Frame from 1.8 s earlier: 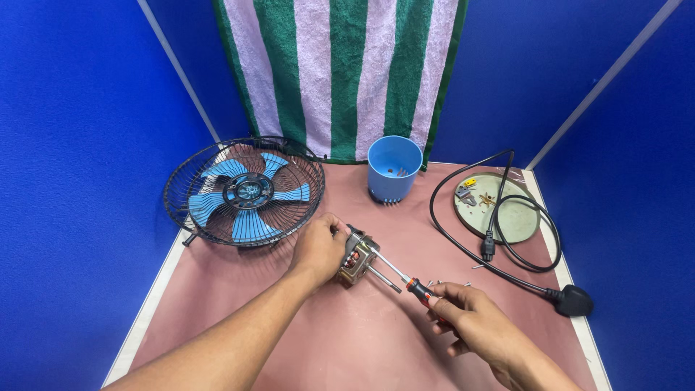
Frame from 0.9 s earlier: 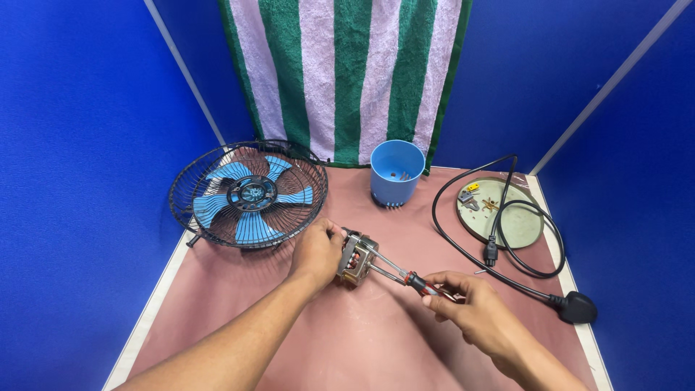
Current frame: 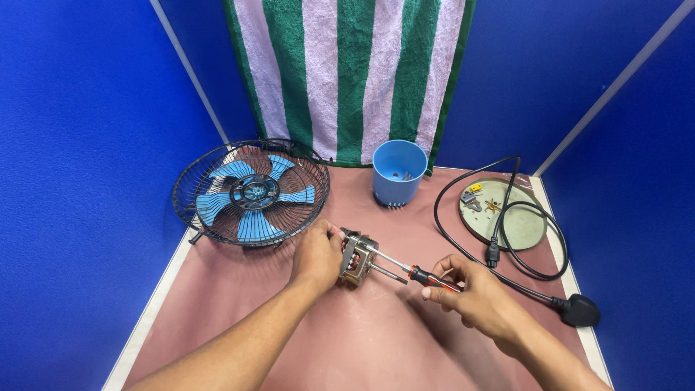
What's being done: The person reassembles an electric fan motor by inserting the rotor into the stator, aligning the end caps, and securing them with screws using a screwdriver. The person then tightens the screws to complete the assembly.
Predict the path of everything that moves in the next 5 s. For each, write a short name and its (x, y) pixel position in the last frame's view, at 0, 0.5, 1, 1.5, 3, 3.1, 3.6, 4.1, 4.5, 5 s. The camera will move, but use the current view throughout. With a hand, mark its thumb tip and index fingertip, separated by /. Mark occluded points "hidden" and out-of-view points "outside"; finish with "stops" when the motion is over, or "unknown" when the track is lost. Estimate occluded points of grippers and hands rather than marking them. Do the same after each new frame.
red and black screwdriver: (416, 273) (417, 268) (414, 268) (421, 264) (410, 218) (417, 223) (428, 229) (432, 237) (432, 243) (430, 250)
square stator with red windings: (349, 256) (348, 256) (348, 255) (360, 248) (358, 244) (358, 244) (360, 237) stops
front metal motor end cap: (363, 262) (363, 260) (362, 258) (373, 250) (372, 249) (371, 249) (375, 242) stops
rotor with steel shaft: (369, 265) (369, 262) (369, 261) (379, 251) stops
long silver screw: hidden hidden hidden hidden (384, 230) (387, 233) (386, 240) (392, 247) (395, 255) (398, 260)
left hand: (339, 234)/(338, 238) (337, 236)/(339, 239) (335, 236)/(336, 238) (335, 238)/(334, 239) (351, 219)/(348, 221) (349, 219)/(345, 219) (372, 238)/(379, 232) (379, 245)/(385, 239) (385, 253)/(386, 249) (390, 257)/(389, 257)
right hand: (423, 291)/(433, 290) (424, 284)/(432, 289) (422, 275)/(422, 291) (425, 274)/(426, 281) (396, 228)/(394, 233) (404, 234)/(401, 238) (400, 241)/(402, 243) (404, 244)/(404, 244) (400, 258)/(402, 260) (404, 254)/(405, 273)

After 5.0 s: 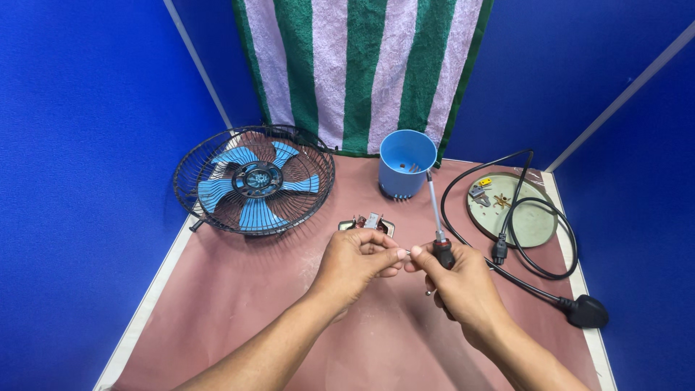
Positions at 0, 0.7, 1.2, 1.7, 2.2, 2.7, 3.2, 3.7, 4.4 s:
red and black screwdriver: (442, 245) (453, 252) (458, 264) (505, 272) (449, 296) (434, 293) (437, 281) (451, 284) (440, 286)
long silver screw: (408, 255) (420, 267) (422, 274) (475, 277) (481, 277) stops
left hand: (400, 252)/(399, 251) (411, 264)/(408, 261) (414, 272)/(412, 271) (391, 254)/(397, 250) (369, 243)/(352, 215) (365, 254)/(355, 222) (360, 255)/(356, 222) (379, 255)/(341, 212) (389, 266)/(368, 213)
right hand: (414, 249)/(415, 268) (417, 273)/(427, 276) (426, 278)/(430, 288) (479, 281)/(485, 280) (444, 313)/(454, 294) (435, 307)/(431, 295) (420, 292)/(417, 275) (446, 293)/(445, 289) (424, 290)/(445, 276)

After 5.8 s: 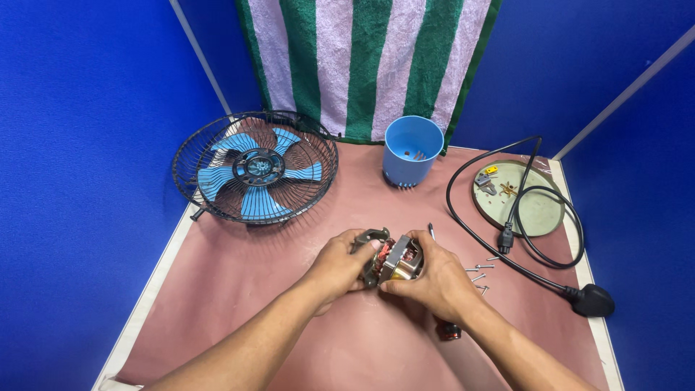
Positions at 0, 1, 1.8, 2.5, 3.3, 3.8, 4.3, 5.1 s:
square stator with red windings: (393, 261) (400, 261) (391, 259) (380, 254) (324, 265) (303, 251) (295, 253) (295, 253)
rear metal motor end cap: (370, 255) (342, 229) (357, 222) stops
front metal motor end cap: (409, 261) (417, 267) (415, 271) (419, 270) (420, 272) (411, 277) (393, 266) (366, 261)
rotor with steel shaft: hidden hidden (405, 269) (411, 273) (411, 274) (403, 278) (373, 268) (367, 267)
left hand: (376, 242)/(379, 238) (330, 235)/(317, 228) (392, 271)/(382, 257) (387, 258)/(377, 253) (307, 249)/(320, 259) (285, 244)/(293, 239) (386, 289)/(359, 233) (363, 248)/(372, 243)
right hand: (385, 290)/(408, 238) (392, 286)/(419, 242) (390, 297)/(416, 239) (393, 294)/(429, 243) (393, 296)/(422, 243) (385, 307)/(416, 244) (358, 299)/(393, 238) (383, 276)/(374, 290)

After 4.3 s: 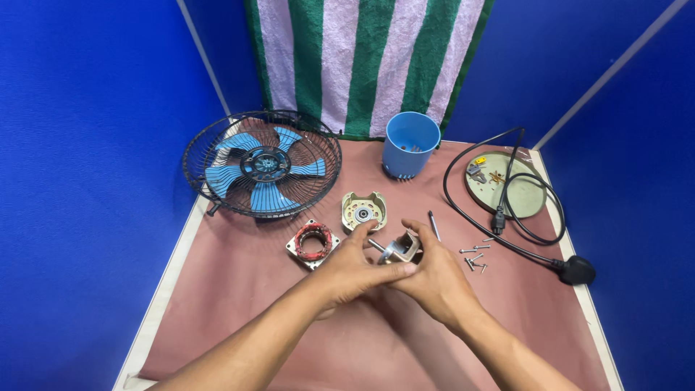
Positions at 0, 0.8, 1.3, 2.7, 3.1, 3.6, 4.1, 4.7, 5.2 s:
front metal motor end cap: (404, 251) (378, 248) (383, 225) (392, 273) (380, 272) (369, 268) stops
rotor with steel shaft: (390, 252) (385, 250) (386, 229) (415, 241) (420, 259) stops
left hand: (409, 267)/(374, 220) (385, 231)/(387, 228) (394, 226)/(381, 215) (393, 300)/(381, 243) (391, 292)/(360, 240) (369, 291)/(360, 234) (363, 267)/(361, 234) (280, 323)/(249, 275) (285, 382)/(246, 288)
right hand: (381, 280)/(407, 222) (405, 256)/(395, 270) (404, 257)/(386, 260) (435, 227)/(430, 241) (423, 234)/(419, 242) (416, 259)/(431, 227) (456, 320)/(490, 286) (451, 367)/(479, 299) (461, 379)/(475, 298)

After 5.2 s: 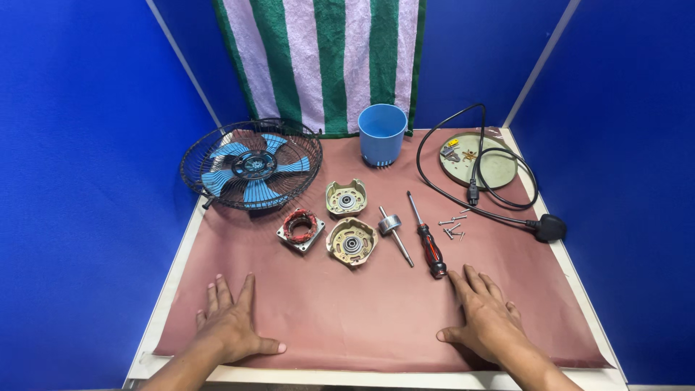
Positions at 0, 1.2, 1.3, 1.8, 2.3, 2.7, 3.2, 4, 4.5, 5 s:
square stator with red windings: (301, 229) (301, 229) (301, 229) (301, 229) (301, 229) (301, 229) (301, 229) (309, 234) (314, 235) (316, 239)
left hand: (282, 353)/(247, 274) (265, 370)/(254, 275) (265, 370)/(253, 275) (265, 370)/(252, 278) (265, 370)/(252, 276) (276, 308)/(252, 274) (297, 300)/(280, 243) (314, 249)/(294, 221) (321, 255)/(301, 227) (324, 259)/(302, 228)
right hand: (442, 343)/(452, 270) (444, 357)/(456, 284) (444, 357)/(455, 285) (445, 357)/(454, 282) (444, 350)/(452, 276) (432, 328)/(447, 275) (425, 311)/(450, 274) (424, 314)/(447, 272) (434, 314)/(450, 271) (431, 306)/(448, 273)

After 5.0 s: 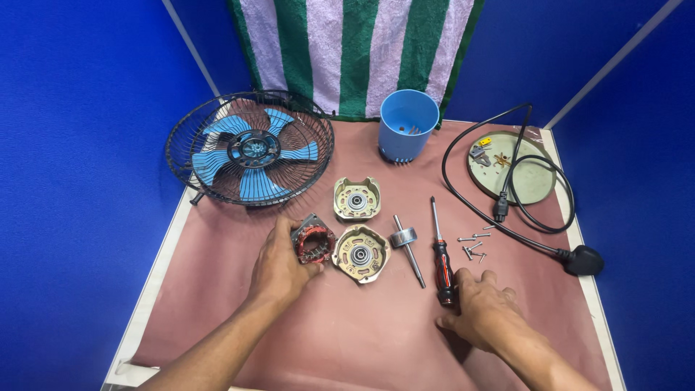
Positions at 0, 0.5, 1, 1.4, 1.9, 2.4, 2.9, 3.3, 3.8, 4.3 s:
square stator with red windings: (313, 242) (316, 247) (318, 230) (380, 241) (390, 251) (371, 242) (384, 231) stops
front metal motor end cap: (361, 253) (361, 253) (364, 252) (357, 251) (363, 256) (354, 236) (359, 231) (361, 230) (364, 235) (362, 230)
left hand: (322, 266)/(296, 228) (321, 257)/(304, 226) (325, 243)/(313, 213) (376, 268)/(360, 221) (349, 250)/(341, 253) (343, 242)/(352, 225) (343, 234)/(348, 218) (355, 237)/(359, 212) (360, 243)/(370, 221) (359, 239)/(368, 214)
right hand: (440, 323)/(459, 284) (436, 316)/(456, 280) (375, 259)/(376, 248) (383, 233)/(391, 230) (391, 237)/(396, 241) (371, 239)/(385, 225) (385, 225)/(397, 214) (378, 233)/(402, 208) (370, 235)/(404, 207) (378, 224)/(404, 208)

